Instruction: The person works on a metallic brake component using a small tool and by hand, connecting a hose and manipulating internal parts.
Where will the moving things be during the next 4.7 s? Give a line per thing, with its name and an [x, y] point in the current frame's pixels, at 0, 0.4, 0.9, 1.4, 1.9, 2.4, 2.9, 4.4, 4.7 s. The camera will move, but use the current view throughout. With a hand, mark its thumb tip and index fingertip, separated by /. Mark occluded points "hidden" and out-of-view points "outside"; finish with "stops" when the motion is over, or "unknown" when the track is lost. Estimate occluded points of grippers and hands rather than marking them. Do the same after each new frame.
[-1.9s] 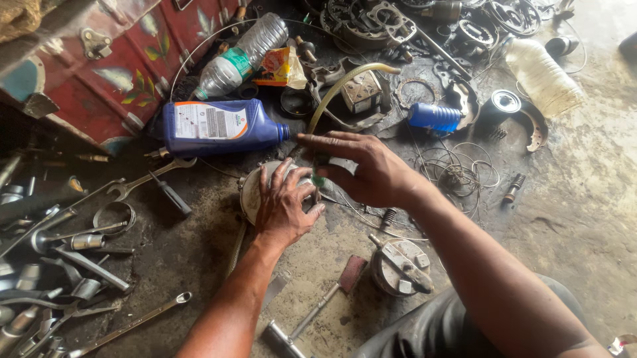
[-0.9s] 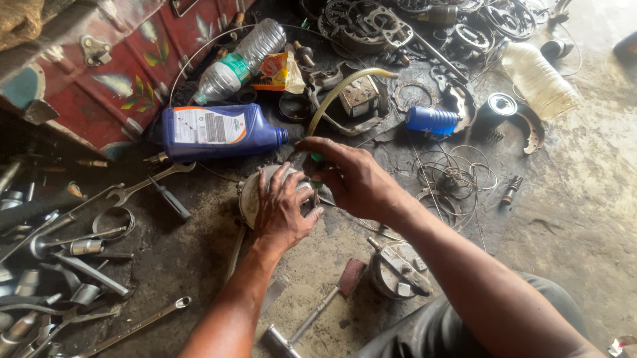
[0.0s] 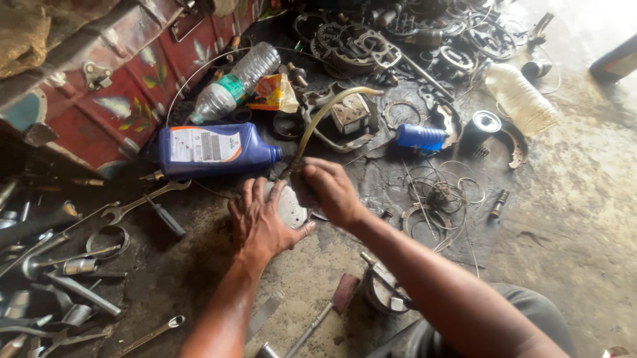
round metal component with hoses: [272, 212] [274, 210] [273, 213] [269, 215] [255, 215] stops
green-handled screwdriver: [308, 194] [310, 187] [314, 179] [317, 170] [323, 163] [304, 171] [297, 174] [289, 193] [298, 190]
left hand: [313, 231]/[278, 178] [313, 226]/[279, 178] [307, 234]/[278, 183] [290, 261]/[287, 181] [295, 226]/[251, 184] [298, 225]/[291, 199] [299, 225]/[290, 199] [295, 196]/[296, 201] [299, 205]/[298, 199]
right hand: [307, 166]/[300, 186] [309, 170]/[297, 188] [308, 160]/[296, 173] [313, 190]/[312, 142] [308, 177]/[313, 135] [297, 187]/[296, 142] [295, 183]/[285, 147] [281, 202]/[268, 152] [280, 198]/[274, 157]

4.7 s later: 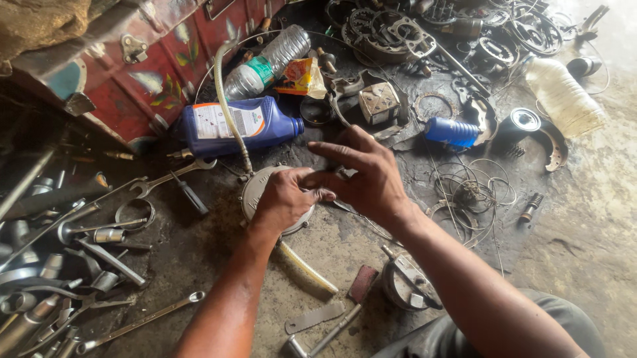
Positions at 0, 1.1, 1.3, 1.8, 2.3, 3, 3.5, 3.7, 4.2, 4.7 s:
green-handled screwdriver: [327, 176] [318, 176] [321, 180] [325, 172] [329, 174] [315, 179] [323, 174] [317, 169] [309, 161] [308, 156]
left hand: [326, 192]/[326, 185] [327, 191]/[322, 189] [326, 195]/[322, 193] [326, 195]/[322, 183] [322, 193]/[319, 188] [322, 188]/[324, 188] [323, 202]/[318, 178] [319, 191]/[313, 192] [316, 188]/[318, 178] [308, 194]/[313, 187]
right hand: [311, 183]/[308, 140] [317, 177]/[303, 135] [314, 171]/[305, 142] [314, 180]/[312, 148] [307, 183]/[301, 145] [311, 169]/[292, 137] [305, 178]/[299, 143] [302, 182]/[298, 143] [312, 119]/[296, 128] [285, 138]/[269, 157]

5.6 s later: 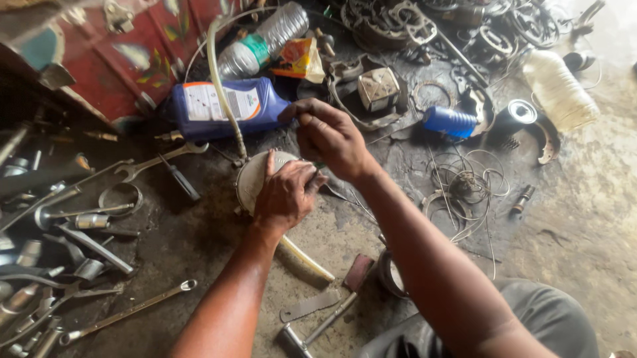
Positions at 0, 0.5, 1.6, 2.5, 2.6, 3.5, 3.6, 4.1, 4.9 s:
green-handled screwdriver: [317, 163] [320, 164] [367, 163] [346, 146] [346, 146] [326, 162] [329, 162] [335, 160] [342, 145]
left hand: [322, 177]/[315, 174] [324, 180]/[310, 183] [310, 223]/[308, 170] [320, 211]/[331, 185] [321, 213]/[329, 183] [322, 212]/[325, 191] [321, 209]/[325, 190] [321, 205]/[324, 187] [314, 230]/[322, 180]
right hand: [305, 116]/[284, 115] [296, 139]/[283, 146] [341, 166]/[352, 131] [334, 151]/[343, 113] [333, 153]/[342, 116] [324, 166]/[309, 144] [327, 164]/[315, 144] [322, 129]/[337, 158] [328, 135]/[326, 141]

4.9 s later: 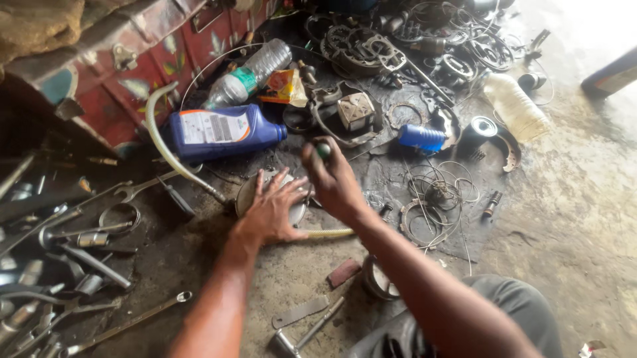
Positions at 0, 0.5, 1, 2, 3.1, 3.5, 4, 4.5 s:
green-handled screwdriver: [321, 159] [313, 173] [309, 178] [309, 193] [339, 157] [327, 152] [329, 154] [327, 159]
left hand: [302, 241]/[308, 194] [313, 232]/[320, 214] [315, 229]/[314, 220] [314, 221]/[314, 195] [318, 235]/[308, 172] [310, 233]/[310, 181] [313, 232]/[309, 182] [316, 223]/[310, 180]
right hand: [309, 151]/[308, 156] [308, 184]/[307, 142] [305, 189]/[299, 155] [308, 178]/[304, 190] [322, 167]/[334, 130] [316, 163]/[321, 127] [319, 161]/[316, 139] [320, 135]/[327, 163]

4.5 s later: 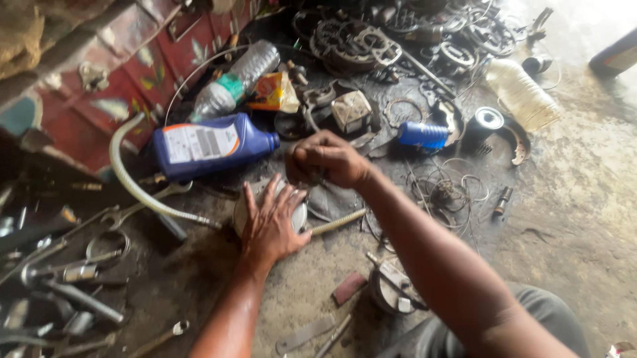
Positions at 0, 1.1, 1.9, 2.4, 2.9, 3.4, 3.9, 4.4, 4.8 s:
green-handled screwdriver: [313, 174] [302, 146] [290, 141] [285, 154] [282, 153] [306, 142] [274, 156] [293, 131] [258, 127]
left hand: [311, 236]/[301, 191] [311, 229]/[292, 177] [318, 229]/[282, 171] [318, 228]/[282, 171] [316, 228]/[282, 172] [316, 222]/[283, 170] [315, 224]/[279, 166] [314, 217]/[269, 162] [294, 216]/[255, 165]
right hand: [302, 150]/[314, 177] [286, 133]/[285, 153] [294, 100]/[293, 137] [279, 139]/[296, 155] [277, 132]/[290, 158] [320, 98]/[314, 125] [268, 131]/[273, 156] [277, 122]/[276, 126] [254, 136]/[252, 97]

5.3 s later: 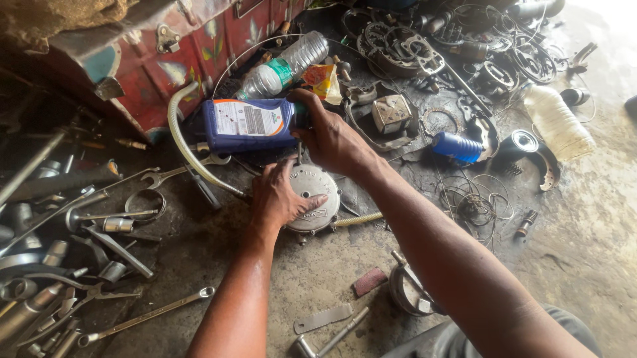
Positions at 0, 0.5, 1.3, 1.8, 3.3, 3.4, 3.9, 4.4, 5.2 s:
green-handled screwdriver: [301, 120] [305, 123] [306, 147] hidden hidden hidden hidden hidden [248, 134]
left hand: [327, 204]/[294, 153] [327, 203]/[293, 154] [326, 200]/[294, 155] [326, 205]/[292, 159] [323, 205]/[266, 152] [320, 204]/[267, 152] [317, 204]/[271, 151] [321, 213]/[273, 167] [323, 207]/[275, 157]
right hand: [296, 131]/[294, 94] [299, 125]/[294, 105] [313, 139]/[307, 127] [304, 130]/[302, 117] [279, 148]/[276, 143] [281, 147]/[277, 137] [288, 156]/[292, 138] [264, 149]/[240, 126] [245, 146]/[241, 113]

